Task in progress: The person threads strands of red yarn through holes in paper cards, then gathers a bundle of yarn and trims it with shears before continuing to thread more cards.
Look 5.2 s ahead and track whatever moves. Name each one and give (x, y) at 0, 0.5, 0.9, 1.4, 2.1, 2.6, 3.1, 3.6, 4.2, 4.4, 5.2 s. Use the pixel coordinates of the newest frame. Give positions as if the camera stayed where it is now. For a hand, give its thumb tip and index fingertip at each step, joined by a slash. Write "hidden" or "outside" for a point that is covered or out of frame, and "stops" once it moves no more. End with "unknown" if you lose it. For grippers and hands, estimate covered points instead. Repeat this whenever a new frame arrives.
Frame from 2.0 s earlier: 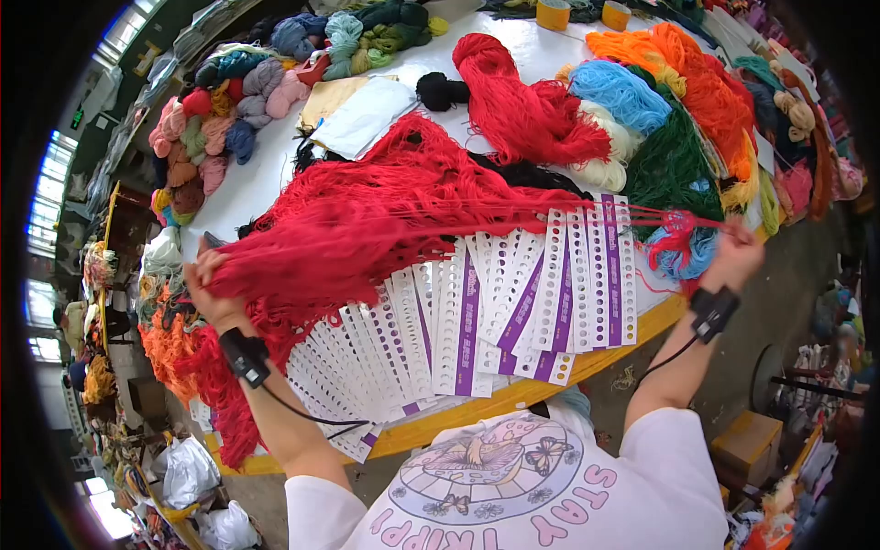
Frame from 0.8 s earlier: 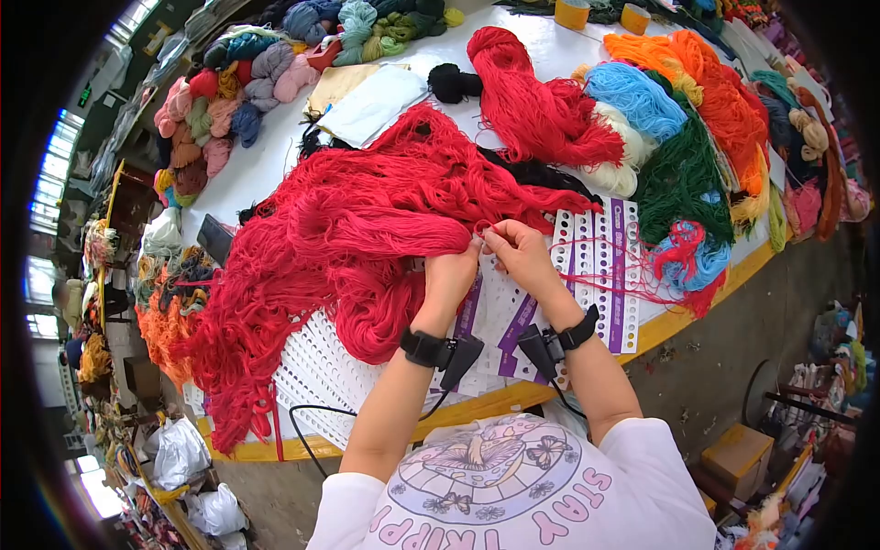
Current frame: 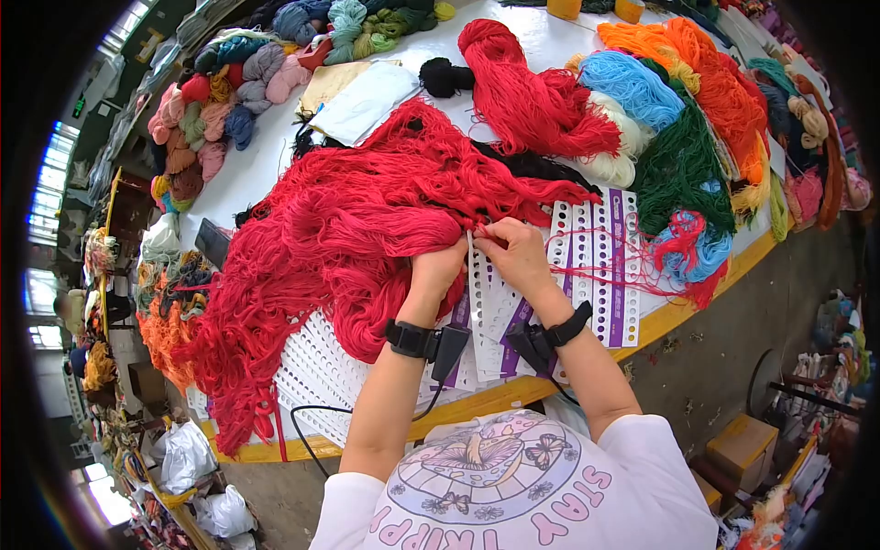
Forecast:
crimson yarn bundle: (385, 258) (390, 253) (289, 272) (373, 261) (377, 257) (373, 250) (317, 229) (392, 235) (401, 231) (401, 231) (283, 232)
red yarn strand: (577, 272) (575, 257) (374, 227) hidden hidden hidden hidden hidden hidden hidden hidden
red yarn strand: hidden hidden hidden hidden hidden (449, 231) (516, 227) (568, 226) (568, 226) (568, 224) (388, 215)
white and purple punched card: (484, 305) (479, 310) (450, 311) (450, 320) (450, 320) (450, 320) (450, 320) hidden hidden hidden hidden
white and purple punched card: hidden hidden hidden hidden hidden hidden (489, 300) (489, 300) (495, 295) (494, 296) (459, 308)
left hand: (464, 232)/(464, 239) (483, 250)/(480, 249) (239, 214)/(248, 214) (425, 224)/(459, 226) (419, 219)/(459, 220) (419, 226)/(437, 225) (244, 216)/(259, 217) (486, 230)/(485, 239) (486, 223)/(489, 237) (486, 224)/(486, 232) (244, 182)/(257, 179)
right hand: (479, 240)/(482, 232) (482, 228)/(491, 229) (482, 229)/(489, 219) (461, 239)/(456, 240) (452, 249)/(448, 245) (469, 232)/(463, 229) (676, 191)/(669, 187) (500, 232)/(499, 223) (500, 232)/(503, 226) (501, 231)/(504, 225) (507, 218)/(510, 219)

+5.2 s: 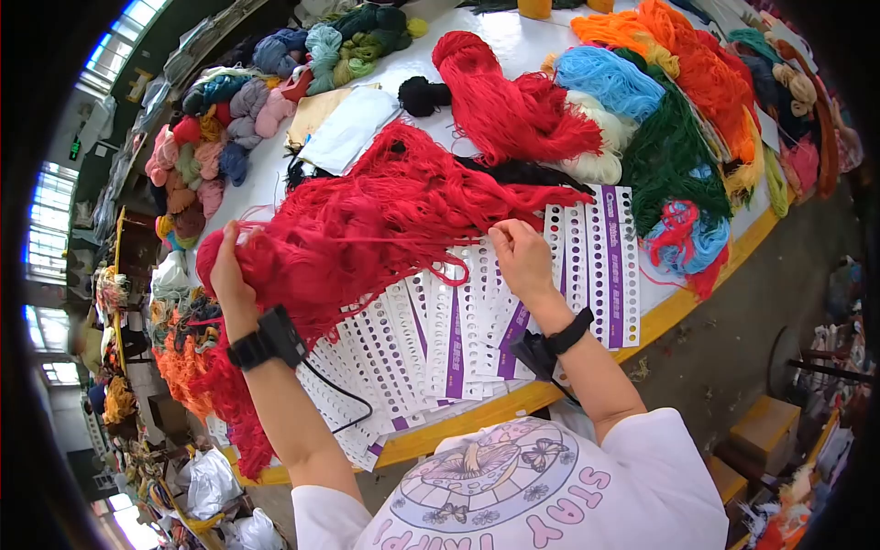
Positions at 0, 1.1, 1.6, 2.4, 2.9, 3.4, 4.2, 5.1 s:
crimson yarn bundle: (282, 264) (372, 260) (376, 259) (355, 253) (397, 247) (406, 252) (401, 246) (373, 265)
red yarn strand: hidden hidden hidden (620, 212) (597, 255) (596, 267) (594, 267) hidden
left hand: (241, 221)/(253, 217) (407, 233)/(447, 227) (427, 236)/(443, 229) (426, 227)/(444, 231) (490, 245)/(488, 244) (491, 240)/(490, 247) (462, 221)/(472, 228) (429, 231)/(465, 231)
right hand: (495, 231)/(499, 232) (463, 245)/(459, 245) (454, 249)/(450, 244) (560, 234)/(557, 213) (514, 237)/(515, 236) (516, 231)/(518, 233) (511, 236)/(518, 235) (469, 262)/(467, 248)

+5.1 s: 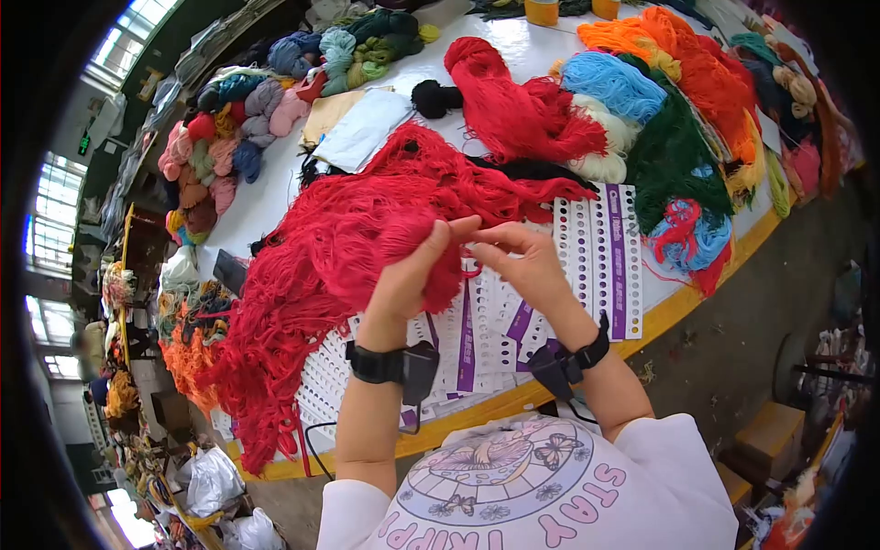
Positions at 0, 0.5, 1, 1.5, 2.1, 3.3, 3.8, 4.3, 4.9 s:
crimson yarn bundle: (385, 254) (401, 249) (336, 251) (421, 239) (425, 228) (427, 229) (423, 220) (424, 228) (425, 240)
red yarn strand: hidden (480, 240) (624, 215) (617, 244) (624, 244) (628, 247) (618, 256) hidden hidden
left hand: (440, 221)/(473, 223) (446, 220)/(486, 227) (238, 254)/(252, 217) (526, 237)/(535, 241) (498, 205)/(498, 206) (492, 221)/(498, 222) (441, 193)/(460, 198) (444, 191)/(467, 186) (495, 228)/(524, 223)
right hand: (478, 253)/(476, 240) (493, 235)/(487, 242) (735, 232)/(730, 227) (525, 238)/(518, 231) (544, 216)/(541, 221) (538, 236)/(544, 232) (533, 241)/(551, 218) (531, 248)/(540, 225) (512, 245)/(505, 247)

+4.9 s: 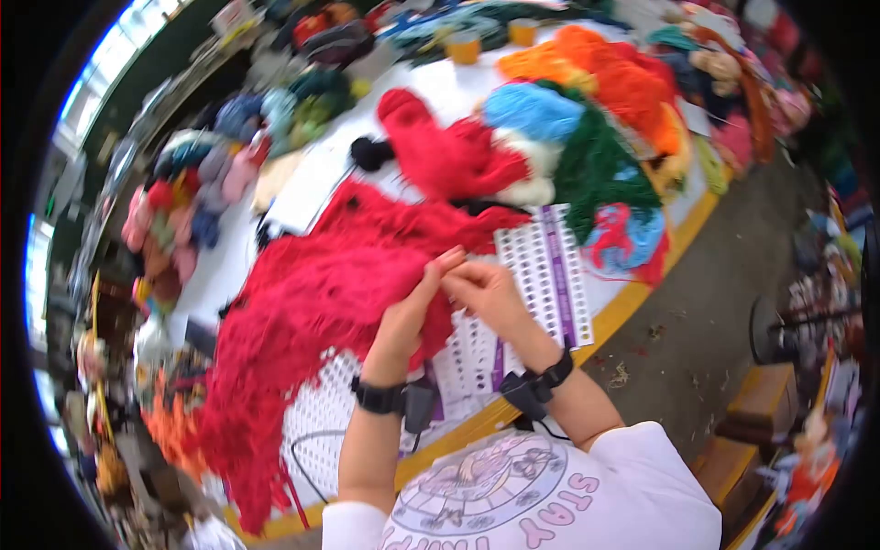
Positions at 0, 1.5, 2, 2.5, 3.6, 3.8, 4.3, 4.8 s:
crimson yarn bundle: (371, 286) (313, 288) (398, 269) (396, 268) (395, 270) (396, 271) (410, 271) (329, 285)
red yarn strand: hidden (501, 260) (568, 262) (567, 265) (569, 258) (570, 259) (571, 261) (430, 252)
white and purple punched card: hidden (491, 319) (491, 319) (491, 319) (496, 304) (497, 305) (500, 307) (469, 322)
left hand: (429, 266)/(457, 257) (248, 269)/(249, 265) (482, 255)/(486, 263) (479, 261)/(480, 265) (475, 254)/(480, 258) (478, 250)/(482, 254) (488, 256)/(485, 266) (299, 237)/(319, 233)
right hand: (447, 278)/(442, 281) (611, 231)/(609, 243) (499, 250)/(484, 251) (489, 261)/(488, 257) (493, 251)/(495, 247) (491, 253)/(491, 248) (492, 244)/(500, 250) (480, 261)/(487, 240)

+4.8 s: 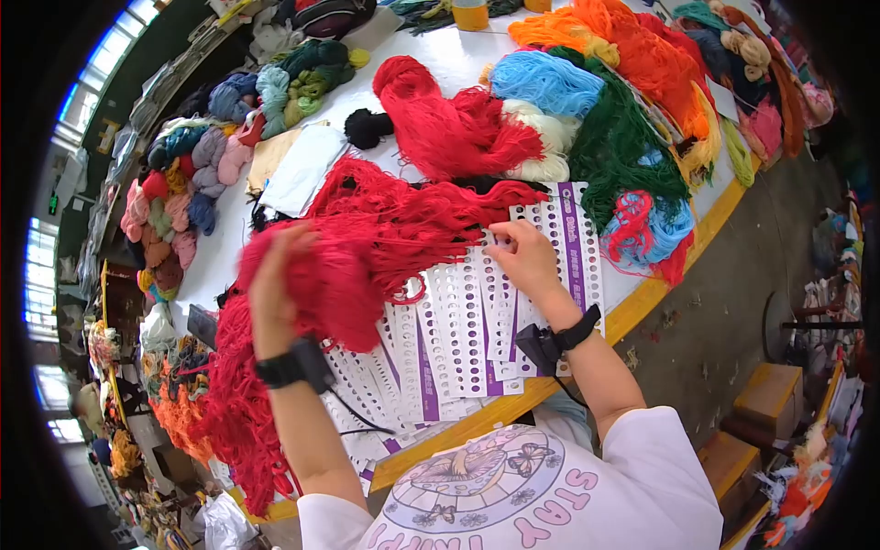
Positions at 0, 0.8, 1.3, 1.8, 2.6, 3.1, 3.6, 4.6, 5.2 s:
crimson yarn bundle: (316, 282) (371, 282) (375, 283) (376, 278) (394, 259) (399, 260) (401, 266) (394, 262) (372, 263)
red yarn strand: hidden hidden (448, 258) (457, 246) (601, 270) (600, 274) (594, 272) (591, 262) (574, 264)
white and purple punched card: hidden hidden hidden hidden (514, 301) (514, 301) (514, 308) (507, 309) (488, 318)
left hand: (281, 233)/(305, 225) (420, 242)/(460, 239) (429, 245)/(465, 246) (403, 253)/(428, 257) (496, 243)/(500, 245) (495, 245)/(493, 245) (489, 244)/(499, 253) (472, 234)/(486, 236) (426, 227)/(431, 234)
right hand: (484, 252)/(492, 228) (475, 248)/(467, 253) (455, 265)/(452, 265) (505, 246)/(494, 245) (506, 247)/(502, 240) (516, 232)/(513, 235) (510, 240)/(511, 236) (506, 242)/(516, 244) (504, 266)/(507, 236)

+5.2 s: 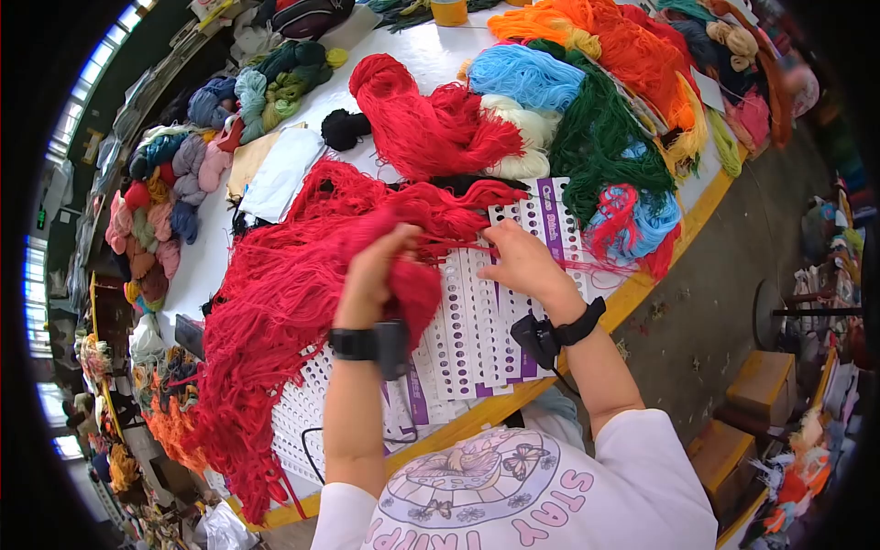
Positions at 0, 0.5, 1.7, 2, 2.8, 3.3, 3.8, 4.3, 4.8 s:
crimson yarn bundle: (351, 268) (291, 296) (350, 284) (354, 284) (354, 284) (342, 277) (388, 266) stops
red yarn strand: (557, 261) (404, 253) hidden hidden hidden hidden hidden hidden hidden
red yarn strand: hidden hidden hidden hidden (444, 261) (509, 252) (599, 264) (591, 268) (594, 270)
white and purple punched card: (470, 319) (452, 329) hidden hidden hidden hidden hidden hidden hidden
left hand: (404, 229)/(409, 236) (327, 245)/(365, 242) (418, 244)/(445, 241) (422, 243)/(448, 244) (426, 250)/(443, 244) (256, 266)/(262, 242) (494, 237)/(501, 233) (483, 240)/(489, 236) (494, 239)/(502, 238)
right hand: (485, 266)/(488, 235) (442, 266)/(442, 251) (455, 247)/(441, 251) (446, 260)/(442, 261) (450, 257)/(446, 256) (628, 223)/(627, 222) (521, 232)/(504, 231) (509, 228)/(504, 231) (526, 219)/(519, 221)

